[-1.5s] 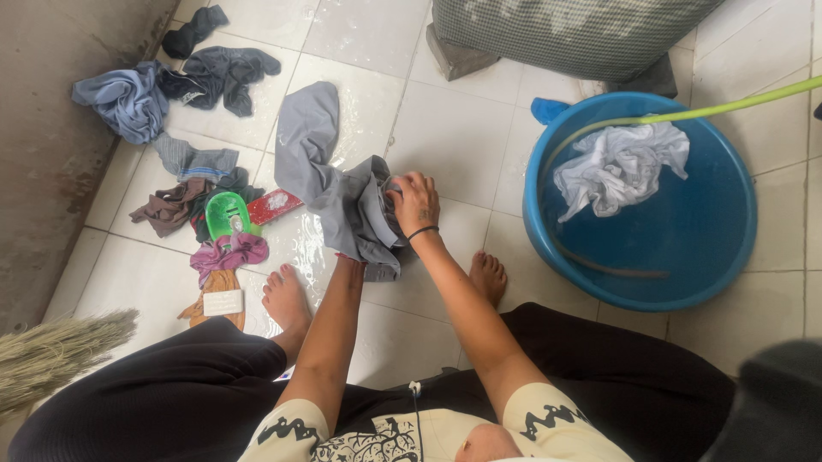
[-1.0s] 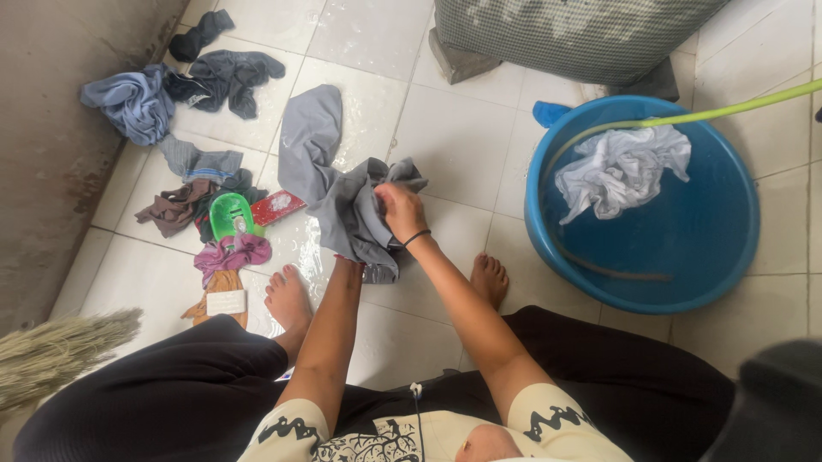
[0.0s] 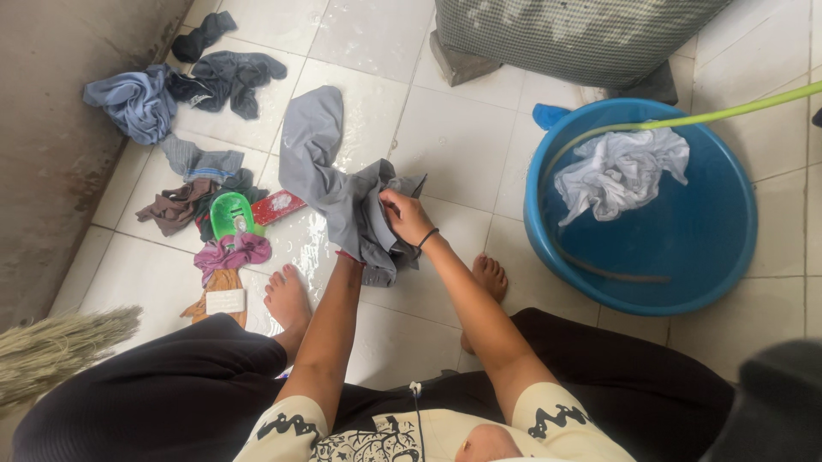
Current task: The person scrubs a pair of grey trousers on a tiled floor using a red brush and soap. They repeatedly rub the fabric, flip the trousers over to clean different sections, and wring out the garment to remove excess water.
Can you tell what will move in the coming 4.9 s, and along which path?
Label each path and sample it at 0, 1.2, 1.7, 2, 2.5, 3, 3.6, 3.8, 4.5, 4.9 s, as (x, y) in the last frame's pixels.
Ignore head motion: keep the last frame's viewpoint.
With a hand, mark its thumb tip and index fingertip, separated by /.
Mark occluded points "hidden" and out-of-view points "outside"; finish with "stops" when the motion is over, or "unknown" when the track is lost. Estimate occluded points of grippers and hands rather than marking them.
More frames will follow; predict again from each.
grey trousers: (344, 203) (349, 211) (381, 213) (388, 203) (381, 198) (368, 197) (371, 210) (371, 208) (370, 205) (374, 221)
left hand: (350, 202)/(362, 189) (356, 203)/(365, 192) (365, 199)/(368, 196) (279, 200)/(259, 179) (232, 218)/(213, 208) (361, 216)/(342, 204) (426, 215)/(421, 190) (398, 195)/(399, 187) (330, 231)/(331, 228) (346, 223)/(334, 227)
right hand: (385, 207)/(380, 200) (415, 201)/(411, 189) (427, 190)/(441, 201) (498, 178)/(516, 176) (497, 169)/(508, 155) (429, 211)/(412, 201) (410, 282)/(413, 259) (431, 285)/(441, 261) (448, 224)/(431, 232) (445, 213)/(447, 211)

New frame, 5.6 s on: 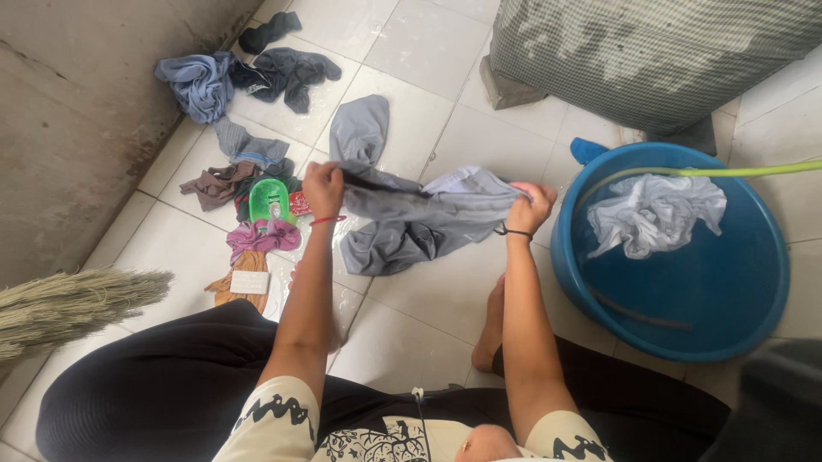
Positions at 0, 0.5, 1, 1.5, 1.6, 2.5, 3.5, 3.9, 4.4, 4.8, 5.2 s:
grey trousers: (405, 208) (395, 213) (392, 214) (393, 204) (394, 207) outside (423, 160) (422, 162) (422, 163) (418, 171) (418, 171)
left hand: (335, 170)/(337, 163) (330, 167)/(343, 163) (367, 196)/(368, 177) (377, 189)/(365, 164) (377, 192)/(369, 170) outside (372, 207)/(372, 201) (385, 210)/(377, 215) (382, 262)/(405, 247) (337, 216)/(338, 208) (243, 225)/(242, 222)
right hand: (521, 200)/(514, 185) (477, 204)/(459, 196) (416, 253)/(456, 218) (442, 225)/(452, 198) (442, 226)/(449, 200) outside (460, 227)/(468, 202) (444, 254)/(437, 234) (446, 267)/(442, 252) (542, 176)/(543, 174) (570, 159)/(565, 160)

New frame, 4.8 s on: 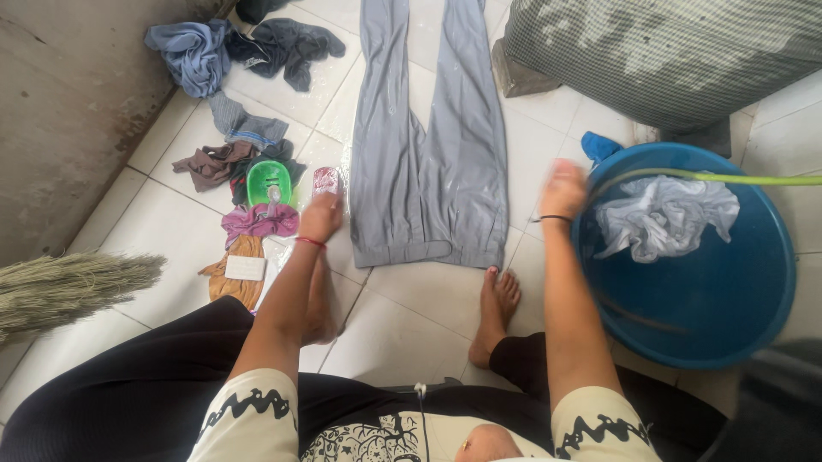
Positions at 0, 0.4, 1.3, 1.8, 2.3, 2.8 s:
white soap bar: (245, 268) (241, 263) (232, 253) (424, 208) (405, 169) (391, 144)
left hand: (341, 207)/(342, 199) (241, 213)/(240, 209) (249, 235)/(220, 251) (410, 235)/(404, 214) (406, 265)/(372, 226) (407, 264)/(376, 229)
right hand: (557, 175)/(558, 172) (588, 158)/(583, 158) (428, 243)/(433, 236) (423, 210)/(424, 197) (405, 195)/(401, 183) (390, 174)/(390, 162)

